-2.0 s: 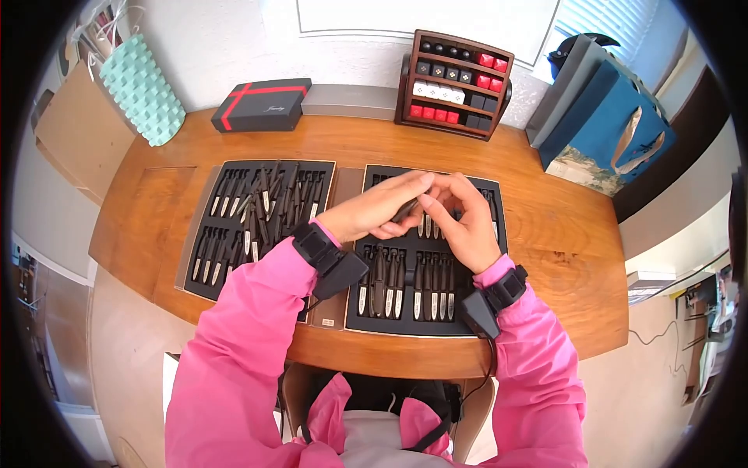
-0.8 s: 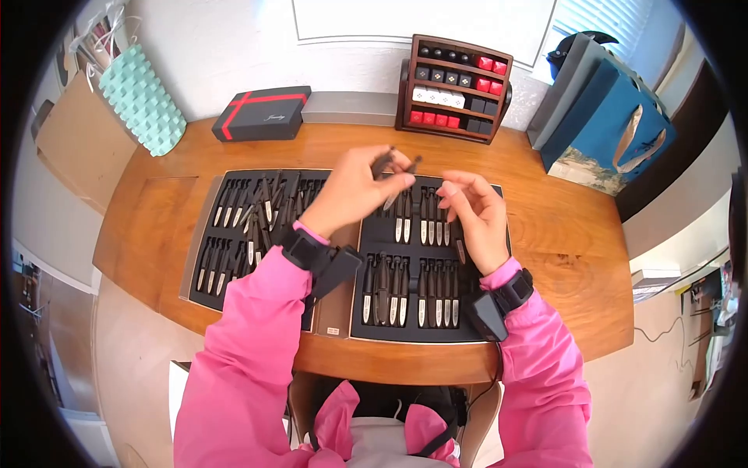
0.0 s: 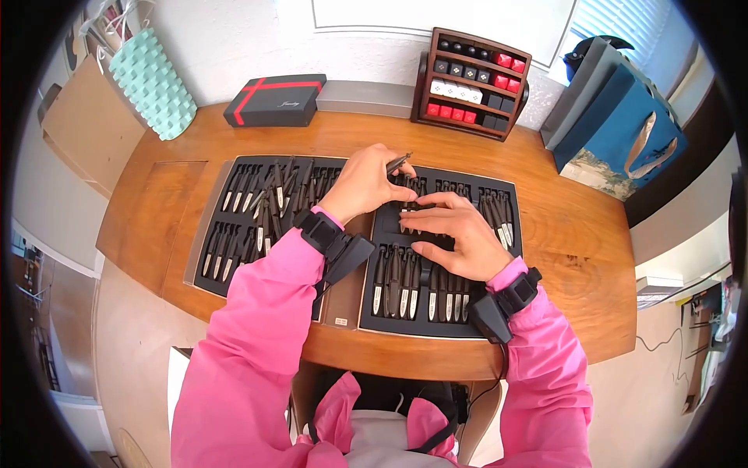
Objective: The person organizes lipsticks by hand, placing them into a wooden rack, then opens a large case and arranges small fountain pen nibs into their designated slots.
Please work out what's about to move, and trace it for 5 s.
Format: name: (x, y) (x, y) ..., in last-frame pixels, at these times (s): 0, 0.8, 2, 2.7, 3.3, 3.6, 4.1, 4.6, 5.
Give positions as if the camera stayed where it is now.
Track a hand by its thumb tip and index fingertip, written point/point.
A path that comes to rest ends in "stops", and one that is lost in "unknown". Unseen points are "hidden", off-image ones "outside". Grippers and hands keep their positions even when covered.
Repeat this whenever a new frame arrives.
dark wooden stick with white tip: hidden hidden (432, 179) (439, 181) (393, 201) (398, 200) (399, 205) stops
dark wooden stick with white tip: (396, 164) (390, 154) (401, 153) (401, 154) (381, 161) (386, 163) (381, 157) (412, 158) (432, 184)
left hand: (408, 199)/(404, 174) (410, 186)/(394, 156) (434, 162)/(431, 162) (428, 162)/(425, 168) (397, 179)/(394, 178) (403, 184)/(400, 174) (396, 187)/(382, 164) (415, 134)/(432, 155) (438, 161)/(442, 165)
right hand: (419, 247)/(407, 225) (419, 251)/(408, 228) (443, 205)/(443, 197) (449, 198)/(451, 188) (414, 248)/(411, 220) (407, 263)/(400, 225) (407, 267)/(400, 227) (420, 228)/(429, 204) (429, 215)/(436, 214)

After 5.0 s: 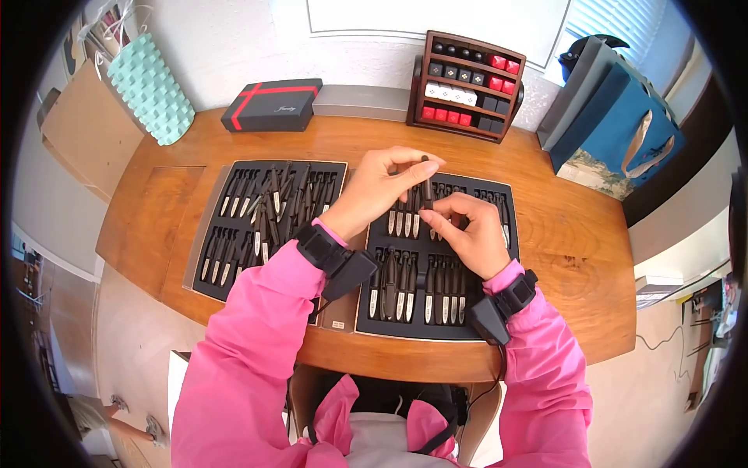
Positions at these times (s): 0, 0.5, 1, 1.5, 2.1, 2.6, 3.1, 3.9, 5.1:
dark wooden stick with white tip: (427, 187) (427, 191) (385, 207) stops
left hand: (433, 164)/(437, 168) (418, 162)/(424, 156) (398, 177)/(397, 174) (390, 188)/(386, 162) (382, 189)/(387, 154) (380, 190)/(388, 158) (396, 188)/(391, 161) (423, 183)/(439, 174) (417, 189)/(444, 182)
right hand: (424, 218)/(431, 217) (427, 213)/(435, 210) (409, 257)/(408, 231) (397, 282)/(391, 231) (399, 283)/(389, 230) (399, 282)/(389, 232) (398, 273)/(392, 221) (467, 231)/(485, 233) (502, 216)/(518, 205)

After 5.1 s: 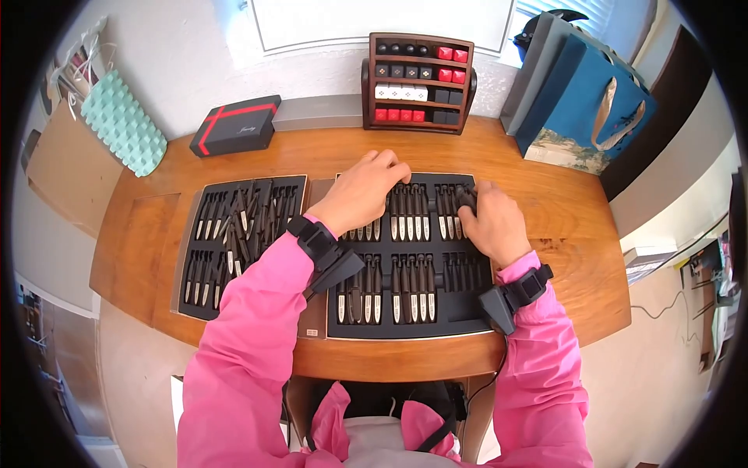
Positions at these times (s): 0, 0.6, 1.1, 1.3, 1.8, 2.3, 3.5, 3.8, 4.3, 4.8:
large bunch of dark white-tipped sticks: (464, 201) (449, 202) (438, 210) (443, 208) (446, 204) (444, 205) (446, 240) (450, 238) (455, 217) (445, 222)
handful of dark white-tipped sticks: (413, 289) (413, 289) (413, 289) (413, 289) (423, 296) (412, 304) (440, 247) (443, 253) hidden hidden
left hand: (375, 192)/(401, 181) (379, 195)/(396, 189) (394, 206)/(396, 180) (397, 223)/(407, 203) (394, 292)/(424, 279) (382, 299)/(414, 293) (413, 231)/(440, 215) (414, 232)/(447, 206) (337, 272)/(394, 259) (348, 290)/(382, 285)
right hand: (465, 208)/(482, 194) (427, 215)/(440, 203) (425, 220)/(432, 209) (427, 214)/(435, 210) (431, 208)/(443, 214) (431, 209)/(444, 215) (444, 179)/(409, 218) (451, 176)/(407, 199) (436, 198)/(433, 200) (420, 215)/(422, 211)

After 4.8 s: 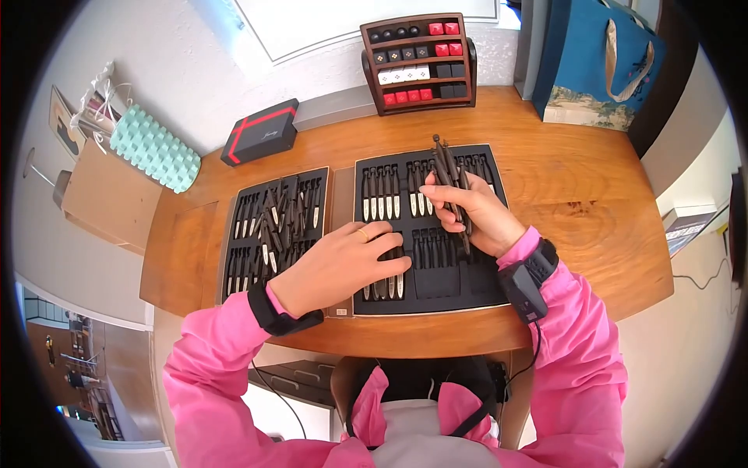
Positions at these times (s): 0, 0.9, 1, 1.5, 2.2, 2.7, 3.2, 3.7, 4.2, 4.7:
large bunch of dark white-tipped sticks: (451, 191) (450, 192) (450, 193) (450, 191) (450, 203) (448, 202) (453, 190) (439, 199) (452, 209) (480, 179)
handful of dark white-tipped sticks: (383, 280) (371, 277) (369, 277) (343, 265) (442, 192) hidden hidden hidden hidden hidden
left hand: (369, 268)/(401, 261) (366, 277)/(372, 274) (365, 279)/(369, 276) (347, 258)/(354, 252) (465, 198)/(445, 176) (473, 238)/(449, 128) (431, 173)/(410, 110) (464, 212)/(450, 143) (452, 203)/(423, 141) (476, 240)/(470, 204)
right hand: (427, 187)/(431, 184) (427, 189)/(429, 188) (427, 190)/(429, 189) (425, 182)/(427, 190) (457, 156)/(430, 173) (449, 157)/(421, 170) (431, 186)/(427, 174) (412, 221)/(413, 180) (419, 210)/(422, 186) (452, 158)/(466, 145)

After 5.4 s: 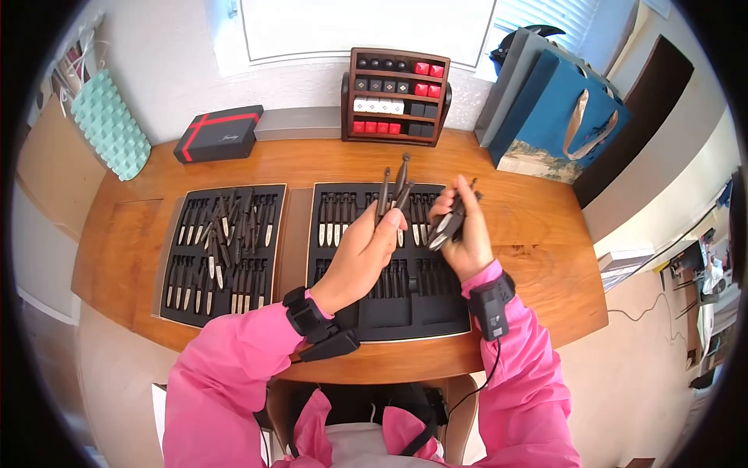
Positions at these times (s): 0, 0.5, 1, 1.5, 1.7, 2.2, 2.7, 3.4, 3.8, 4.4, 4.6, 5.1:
large bunch of dark white-tipped sticks: (451, 220) (411, 210) (407, 192) (421, 202) (440, 202) (401, 199) (414, 201) (433, 212) (407, 212) (426, 211) (429, 211) (406, 213)
left hand: (397, 215)/(404, 235) (403, 218)/(391, 227) (416, 232)/(403, 187) (416, 237)/(406, 228) (419, 243)/(405, 240) (406, 224)/(400, 228) (422, 243)/(407, 241) (425, 242)/(397, 264) (415, 215)/(397, 241) (421, 255)/(392, 244) (411, 278)/(391, 269) (410, 233)/(394, 234)
right hand: (462, 177)/(452, 189) (392, 190)/(400, 180) (375, 188)/(389, 178) (443, 156)/(427, 175) (484, 158)/(469, 170) (377, 207)/(385, 185) (387, 200)/(395, 197) (467, 166)/(451, 179) (437, 163)/(398, 178) (419, 179)/(421, 181) (430, 174)/(430, 180) (407, 181)/(395, 196)

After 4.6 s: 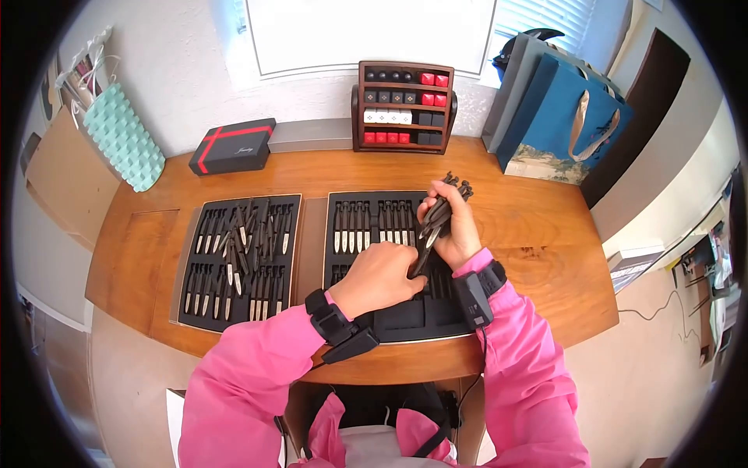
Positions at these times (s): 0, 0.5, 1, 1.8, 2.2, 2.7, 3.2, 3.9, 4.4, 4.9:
large bunch of dark white-tipped sticks: (439, 216) (417, 219) (426, 214) (436, 209) (421, 215) (424, 210) (456, 202) stops
small bunch of dark white-tipped sticks: (396, 223) (396, 223) (396, 223) (396, 223) (396, 223) (396, 223) (396, 223) (403, 234) (403, 238) (396, 245)
left hand: (423, 282)/(404, 273) (421, 237)/(406, 239) (412, 231)/(412, 206) (386, 206)/(420, 217) (378, 209)/(408, 199) (377, 204)/(418, 203) (391, 210)/(405, 195) (387, 218)/(416, 221) (398, 227)/(407, 226) (389, 237)/(392, 235)
right hand: (438, 181)/(439, 187) (417, 188)/(406, 203) (412, 199)/(404, 201) (410, 200)/(426, 192) (386, 219)/(409, 191) (393, 213)/(410, 195) (454, 181)/(450, 182) (451, 182)/(446, 185) stops

